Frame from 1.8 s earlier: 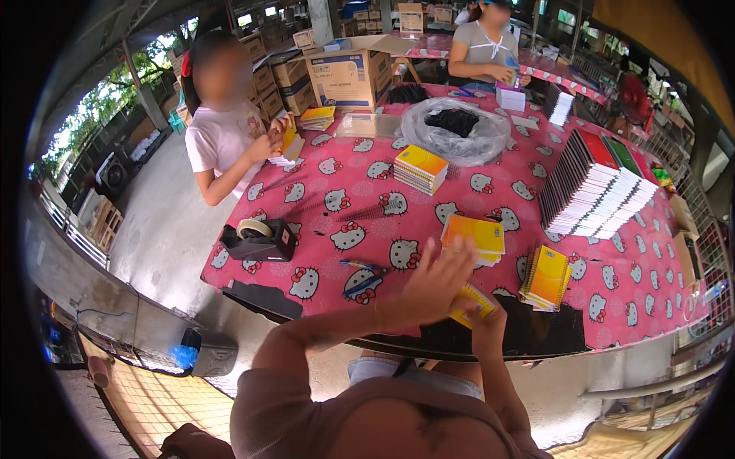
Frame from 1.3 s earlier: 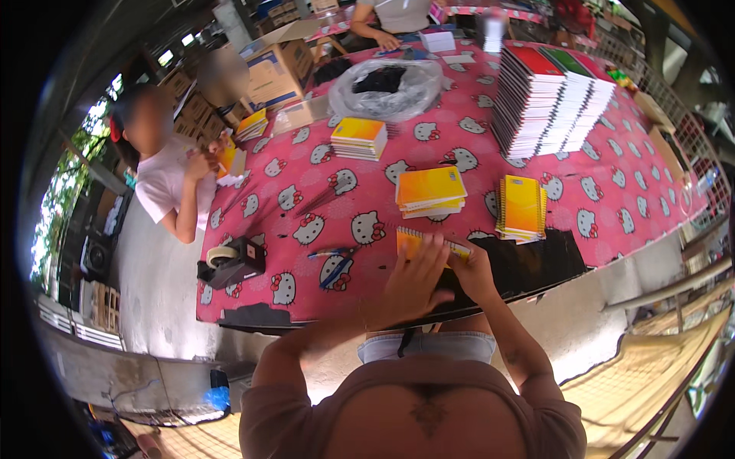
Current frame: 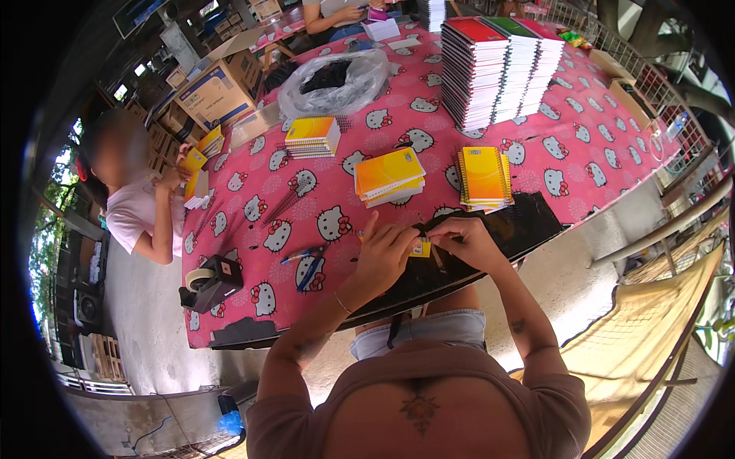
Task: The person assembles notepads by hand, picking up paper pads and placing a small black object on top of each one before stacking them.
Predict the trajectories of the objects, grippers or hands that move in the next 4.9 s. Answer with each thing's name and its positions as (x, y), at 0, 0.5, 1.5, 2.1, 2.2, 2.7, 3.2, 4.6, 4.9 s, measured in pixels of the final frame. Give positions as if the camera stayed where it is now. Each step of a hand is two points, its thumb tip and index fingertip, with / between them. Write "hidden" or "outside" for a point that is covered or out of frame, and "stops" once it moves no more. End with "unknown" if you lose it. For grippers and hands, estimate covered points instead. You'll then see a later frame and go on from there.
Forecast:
yellow-orange notepad: (402, 243) (407, 238) (487, 164) stops
yellow-orange notepad: (388, 171) (388, 171) (414, 229) (420, 231) (411, 235) (410, 235) (410, 235) (416, 236) (418, 236)
black spiral coil: hidden hidden hidden hidden (287, 200) (291, 198) (345, 233) (395, 221) (409, 220)
left hand: (414, 243)/(415, 234) (408, 245)/(414, 229) (395, 231)/(404, 212) (361, 217)/(359, 194) (308, 196)/(304, 182) (308, 202)/(308, 196) (363, 237)/(360, 229) (404, 248)/(382, 209) (410, 252)/(387, 209)
right hand: (440, 244)/(432, 233) (428, 240)/(433, 222) (420, 234)/(427, 202) (425, 237)/(424, 228) (420, 240)/(418, 230) (416, 241)/(413, 229) (417, 239)/(414, 230) (419, 239)/(418, 233) (413, 238)/(411, 228)

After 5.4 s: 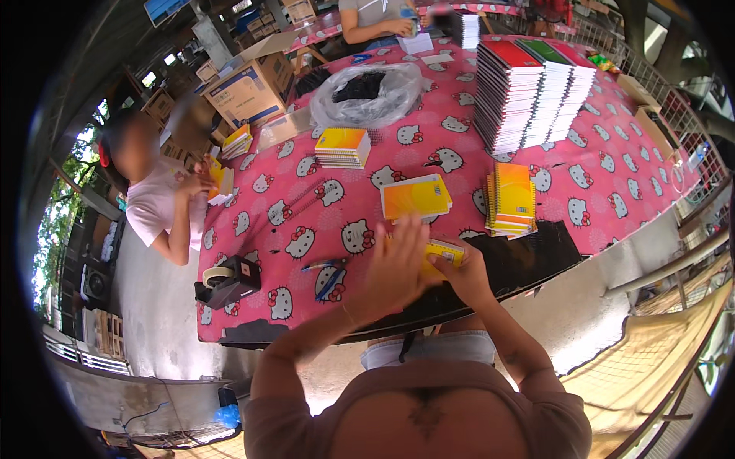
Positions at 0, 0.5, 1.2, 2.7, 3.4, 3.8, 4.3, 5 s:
yellow-orange notepad: (434, 256) (429, 261) (423, 249) (477, 232) (513, 191) stops
yellow-orange notepad: (415, 197) (415, 197) (415, 197) (415, 197) (441, 246) (438, 255) (440, 245) (438, 252)
black spiral coil: (432, 242) (427, 248) (420, 238) (489, 228) hidden hidden hidden hidden
black spiral coil: (304, 201) (304, 201) (304, 201) (304, 201) (304, 201) (308, 196) (381, 236) (393, 229)
left hand: (435, 275)/(412, 227) (434, 265)/(429, 234) (450, 286)/(441, 241) (470, 239)/(471, 220) (427, 244)/(432, 231) (341, 200)/(340, 191) (396, 244)/(396, 235) (409, 242)/(408, 230)
right hand: (428, 261)/(428, 246) (433, 265)/(429, 251) (432, 259)/(433, 238) (483, 239)/(494, 212) (451, 253)/(460, 221) (448, 258)/(454, 243) (449, 251)/(446, 240) (448, 254)/(446, 243)

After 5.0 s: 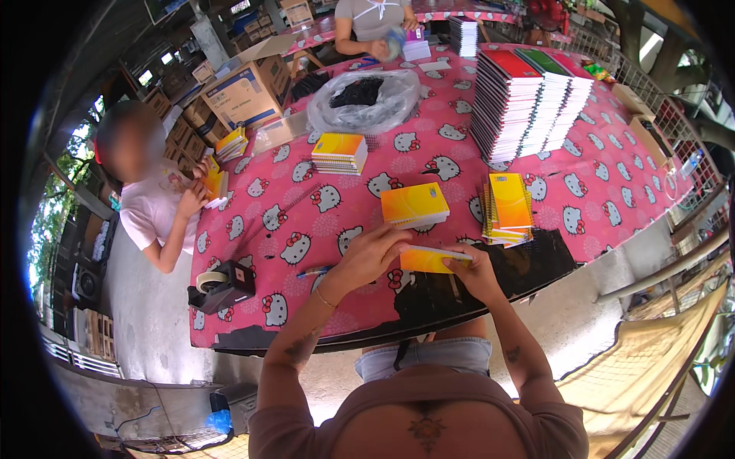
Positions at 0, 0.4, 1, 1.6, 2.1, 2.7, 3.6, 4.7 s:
yellow-orange notepad: (435, 259) (437, 259) (445, 258) (448, 270) (432, 279) (438, 274) (426, 260) (436, 266)
black spiral coil: (396, 238) (411, 237) (434, 237) (439, 255) (420, 267) (430, 263) (427, 248) hidden
left hand: (407, 250)/(406, 238) (421, 252)/(402, 213) (425, 263)/(416, 228) (441, 282)/(422, 237) (423, 269)/(424, 260) (443, 284)/(431, 239) (460, 302)/(447, 247) (444, 272)/(442, 262)
right hand: (445, 262)/(443, 251) (447, 260)/(446, 249) (451, 262)/(451, 250) (444, 271)/(447, 257) (440, 278)/(440, 264) (439, 269)/(442, 253) (441, 270)/(453, 229) (445, 274)/(452, 238)

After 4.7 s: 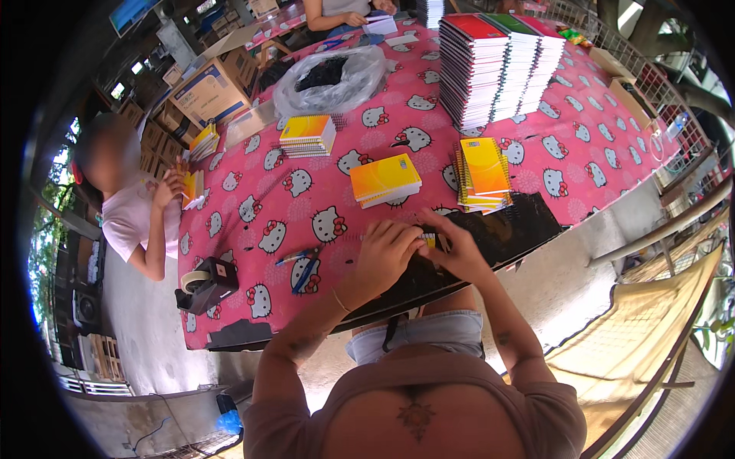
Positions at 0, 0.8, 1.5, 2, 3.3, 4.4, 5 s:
yellow-orange notepad: (411, 239) (425, 231) (485, 165) stops
yellow-orange notepad: (384, 177) (384, 177) (384, 177) (418, 227) (413, 239) (401, 250) (411, 247)
black spiral coil: (272, 190) (272, 190) (298, 171) (383, 213) (367, 227) (379, 231) (384, 235)
left hand: (420, 244)/(417, 234) (431, 243)/(435, 229) (319, 176)/(316, 166) (390, 226)/(392, 215) (372, 234)/(370, 222) (396, 240)/(370, 191) (394, 244)/(392, 234)
right hand: (422, 246)/(425, 208) (445, 234)/(446, 221) (457, 198)/(466, 165) (422, 228)/(433, 197) (421, 241)/(415, 232) (413, 249)/(406, 236) (418, 253)/(410, 235)

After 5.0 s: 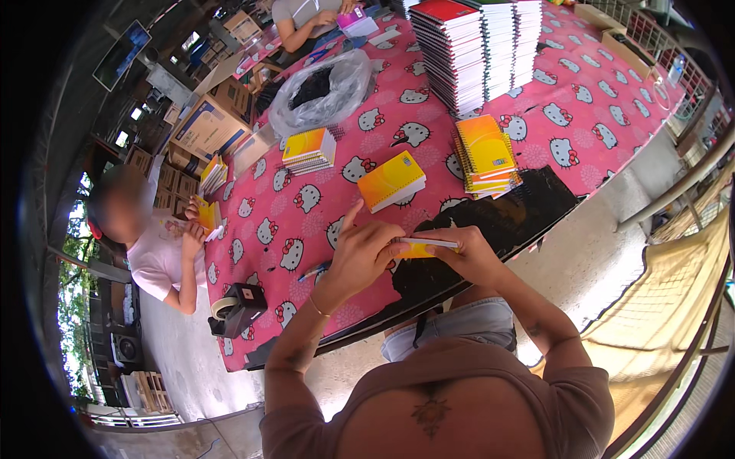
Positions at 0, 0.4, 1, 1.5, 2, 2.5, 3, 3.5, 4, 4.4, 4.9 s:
yellow-orange notepad: (423, 246) (424, 241) (425, 237) (429, 243) (419, 244) (427, 246) (429, 247) (428, 249) (428, 253) (431, 246) (506, 130)
black spiral coil: (396, 236) (399, 227) (388, 218) (393, 229) (398, 239) (396, 241) (392, 237) (394, 236) (397, 236) (399, 236) (528, 131)
left hand: (404, 245)/(400, 236) (416, 237)/(390, 199) (439, 272)/(412, 223) (436, 258)/(429, 227) (457, 278)/(443, 239) (444, 247)/(440, 234) (440, 249)/(438, 235) (435, 251)/(432, 238) (434, 254)/(431, 241) (444, 248)/(437, 236) (467, 109)/(456, 98)
right hand: (430, 250)/(418, 234) (427, 242)/(418, 228) (430, 243)/(421, 226) (433, 250)/(428, 237) (436, 251)/(429, 236) (451, 251)/(447, 235) (458, 245)/(452, 239) (456, 249)/(450, 241) (452, 252)/(447, 246) (458, 247)/(463, 240) (514, 120)/(506, 115)

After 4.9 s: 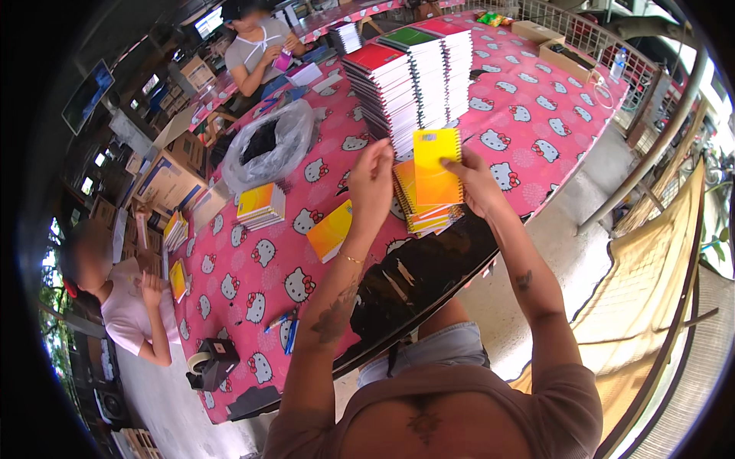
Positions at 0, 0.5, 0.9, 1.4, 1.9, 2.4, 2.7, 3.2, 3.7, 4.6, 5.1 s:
yellow-orange notepad: (438, 168) (419, 181) (423, 187) (429, 196) (436, 206) (424, 192) (418, 192) stops
stack of yellow spiral notepads: (427, 200) (418, 197) (453, 242) (466, 253) (435, 208) (425, 197) (417, 197) stops
stack of yellow spiral notepads: (261, 207) (261, 207) (261, 207) (261, 207) (261, 207) (261, 207) (261, 207) (269, 206) (257, 226) (437, 268) (435, 271)
left hand: (396, 154)/(387, 144) (407, 176)/(413, 180) (438, 257)/(445, 215) (454, 280)/(461, 220) (427, 208)/(429, 197) (389, 205)/(373, 196) (238, 194)/(230, 198) (253, 196)/(256, 210) (239, 228)/(223, 213) (424, 293)/(421, 244) (420, 295)/(420, 247)
right hand: (444, 157)/(437, 152) (416, 180)/(423, 176) (450, 270)/(501, 218) (449, 281)/(506, 233) (436, 185)/(431, 187) (417, 175)/(434, 155) (314, 206)/(311, 204) (273, 190)/(279, 199) (253, 218)/(264, 193) (430, 311)/(467, 241) (568, 280)/(575, 255)

